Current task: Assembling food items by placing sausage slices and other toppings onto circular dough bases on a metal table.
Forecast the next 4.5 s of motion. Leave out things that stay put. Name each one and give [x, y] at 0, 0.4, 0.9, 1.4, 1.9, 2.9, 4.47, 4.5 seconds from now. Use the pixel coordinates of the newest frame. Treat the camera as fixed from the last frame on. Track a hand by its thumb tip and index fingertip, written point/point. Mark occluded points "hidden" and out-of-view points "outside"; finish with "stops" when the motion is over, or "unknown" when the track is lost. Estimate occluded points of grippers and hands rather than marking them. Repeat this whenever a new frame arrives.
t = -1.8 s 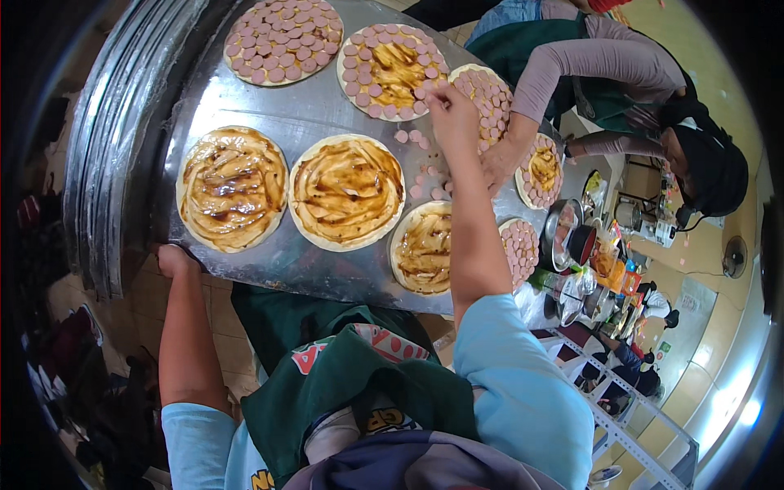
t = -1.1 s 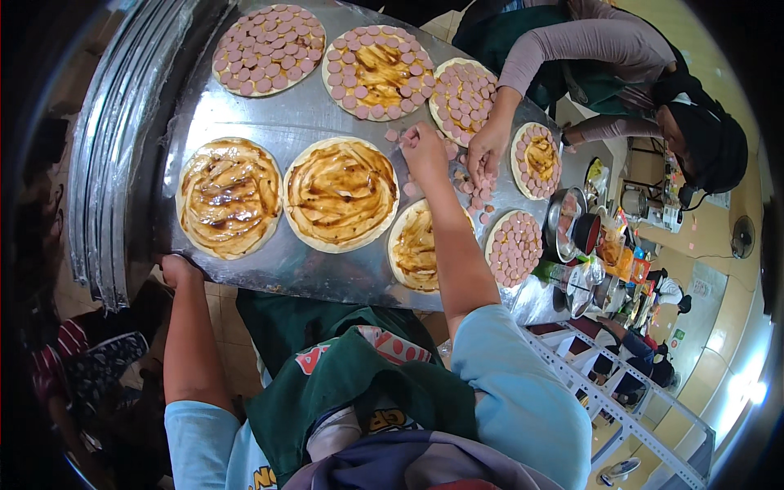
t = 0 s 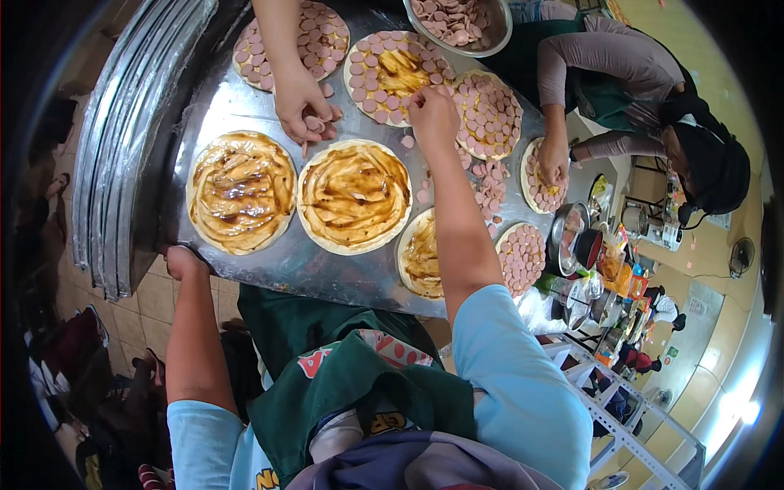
right hand: [417, 104]/[418, 103] [423, 143]/[428, 144] [424, 127]/[427, 122] [404, 86]/[405, 83] [350, 135]/[353, 124] [395, 76]/[396, 73] [328, 102]/[321, 93] [329, 100]/[323, 92]

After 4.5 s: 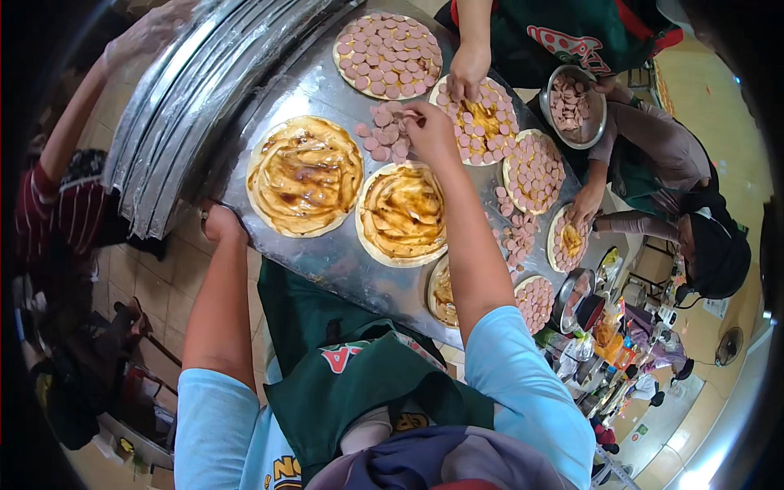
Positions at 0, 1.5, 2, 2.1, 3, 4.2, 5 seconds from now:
round pink sausage slice: hidden hidden [363, 141] [366, 142] [346, 148] stops
right hand: [408, 119]/[404, 109] [354, 132]/[354, 127] [369, 136]/[365, 128] [369, 138]/[365, 131] [357, 149]/[364, 145] [358, 176]/[364, 174] [397, 136]/[398, 121]

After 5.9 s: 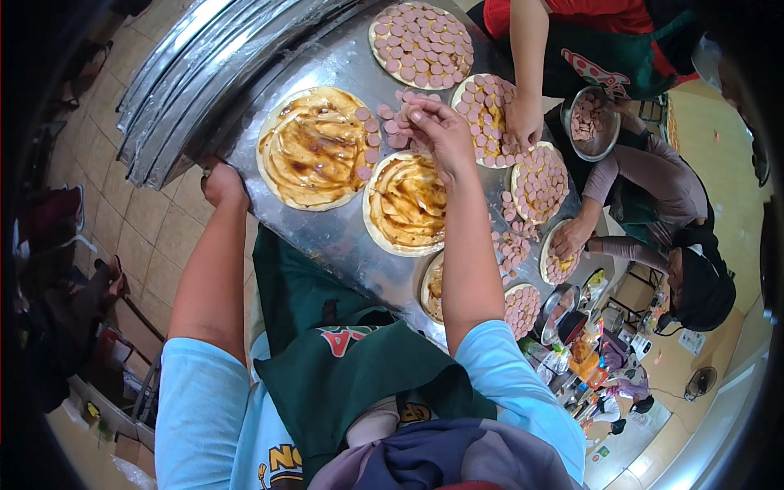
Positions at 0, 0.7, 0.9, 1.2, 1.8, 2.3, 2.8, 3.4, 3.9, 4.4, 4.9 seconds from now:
small bunch of sausage slices: [413, 115] [359, 181] [355, 186] [342, 198] [334, 200] hidden hidden hidden hidden hidden hidden
small bunch of sausage slices: hidden hidden hidden hidden hidden [398, 136] [397, 134] [322, 199] [304, 199] [314, 205] [302, 195]
right hand: [416, 112]/[414, 106] [361, 180]/[363, 174] [357, 188]/[358, 184] [343, 200]/[344, 197] [336, 201]/[337, 197] [402, 135]/[404, 121] [398, 136]/[402, 128] [320, 206]/[327, 200] [310, 196]/[313, 193] [320, 212]/[325, 205] [316, 201]/[312, 195]

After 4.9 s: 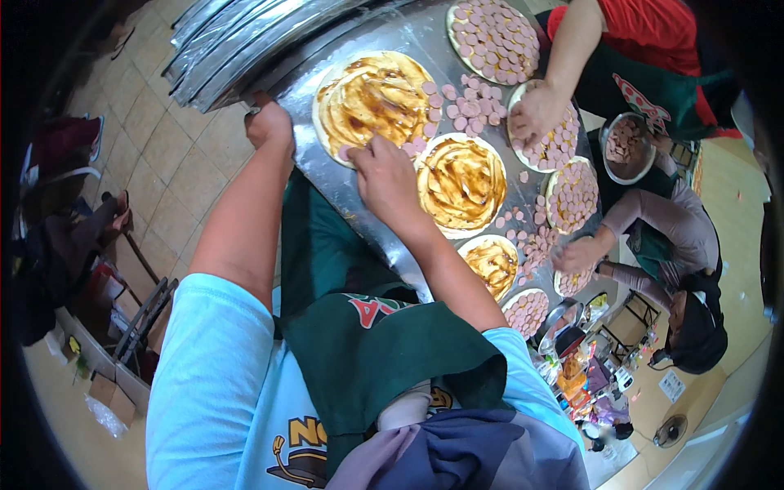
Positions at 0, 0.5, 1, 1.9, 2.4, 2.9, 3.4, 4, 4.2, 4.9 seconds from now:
handful of sausage slices: hidden [485, 117] [480, 100] [514, 111] [537, 106] [544, 112] [533, 116] [523, 118] [522, 118] [610, 103]
right hand: [361, 162]/[358, 155] [486, 116]/[492, 102] [484, 109]/[482, 86] [513, 100]/[510, 89] [540, 100]/[528, 86] [540, 97]/[537, 87] [525, 110]/[516, 79] [522, 122]/[507, 88] [521, 116]/[508, 90] [610, 89]/[603, 71]

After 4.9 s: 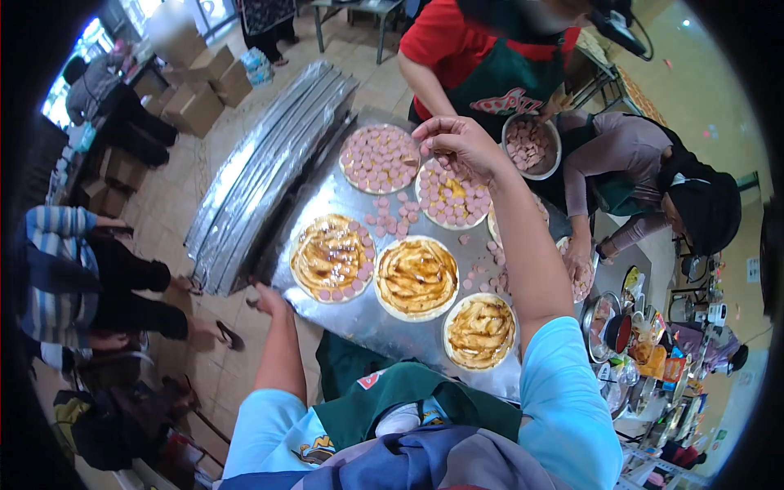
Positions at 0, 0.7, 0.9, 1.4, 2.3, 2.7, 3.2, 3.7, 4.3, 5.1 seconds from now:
handful of sausage slices: [441, 154] [489, 126] [530, 138] [489, 181] [339, 231] [383, 213] [409, 260] [403, 288] [371, 285] [319, 306]
thin strip of sausage casing: hidden [448, 148] [462, 158] [409, 194] [310, 268] [255, 275] hidden hidden hidden hidden
left hand: [257, 276]/[255, 298] [415, 174]/[430, 152] [391, 185]/[405, 176] [296, 230]/[317, 222] [295, 302]/[300, 296] [252, 281]/[249, 277] [214, 212]/[211, 192] [257, 249]/[260, 238] [318, 316]/[320, 308] [309, 311]/[312, 305]
right hand: [431, 146]/[421, 139] [488, 143]/[466, 132] [520, 147]/[502, 133] [487, 152]/[464, 143] [325, 220]/[320, 196] [388, 193]/[396, 181] [413, 251]/[416, 242] [408, 279]/[400, 270] [367, 288]/[365, 282] [317, 306]/[323, 302]

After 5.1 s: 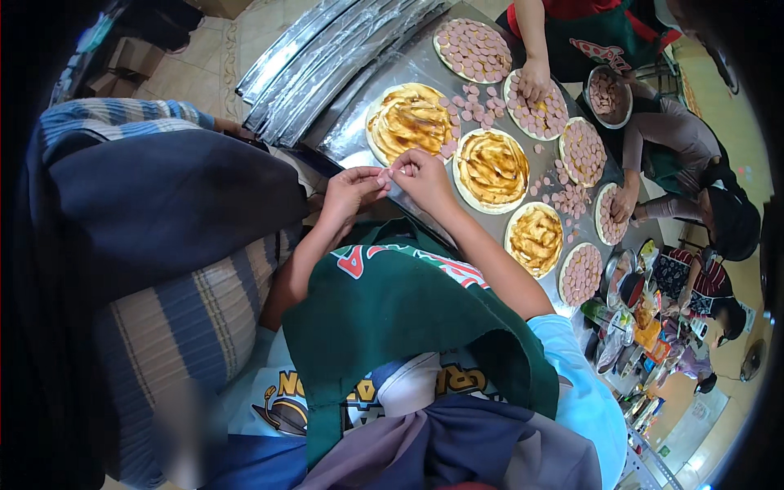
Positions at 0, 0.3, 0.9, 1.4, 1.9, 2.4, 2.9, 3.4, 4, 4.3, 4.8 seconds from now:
handful of sausage slices: [394, 174] [403, 151] [409, 141] [455, 164] [446, 161] [414, 138] [382, 122] [390, 112] [379, 112] [387, 104] [380, 104]
left hand: [383, 178]/[384, 173] [367, 176]/[368, 171] [377, 172]/[375, 169] [375, 150]/[371, 148] [372, 161]/[374, 147] [369, 194]/[365, 177] [361, 209]/[359, 197] stops
right hand: [394, 173]/[399, 170] [391, 156]/[398, 154] [408, 146]/[408, 143] [449, 172]/[449, 166] [443, 166]/[439, 160] [409, 137]/[411, 136] [382, 128]/[385, 124] [387, 114]/[385, 115] [378, 115]/[379, 114] [383, 104]/[382, 105] [378, 108]/[379, 101]

